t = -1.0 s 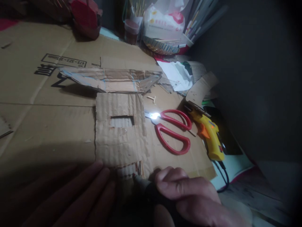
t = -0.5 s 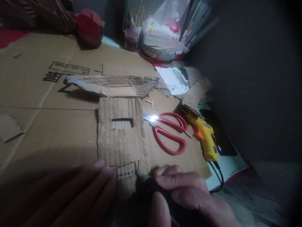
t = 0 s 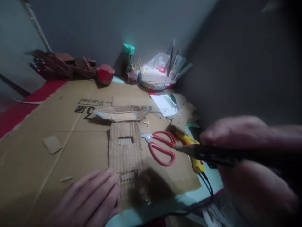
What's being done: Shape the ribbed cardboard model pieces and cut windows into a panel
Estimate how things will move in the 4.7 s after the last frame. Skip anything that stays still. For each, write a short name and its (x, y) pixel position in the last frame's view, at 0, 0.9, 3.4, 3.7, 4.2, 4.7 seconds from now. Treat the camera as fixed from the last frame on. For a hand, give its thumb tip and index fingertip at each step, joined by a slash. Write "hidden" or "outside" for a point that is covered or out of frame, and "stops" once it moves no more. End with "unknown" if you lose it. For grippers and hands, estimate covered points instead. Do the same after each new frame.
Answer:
black marker with orange end: (245, 158) (103, 152) (164, 171) (169, 174) (177, 169) (171, 180)
ribbed cardboard panel with windows: (126, 158) (133, 166) (130, 168) (131, 169) (132, 167) (131, 167)
left hand: (115, 198)/(119, 187) (119, 198)/(121, 186) (107, 178)/(118, 167) (120, 177)/(125, 163) (123, 191)/(127, 164) (119, 190)/(126, 166)
right hand: (235, 146)/(232, 139) (105, 135)/(109, 138) (149, 176)/(145, 165) (151, 174)/(146, 166) (163, 170)/(162, 166) (149, 179)/(150, 176)

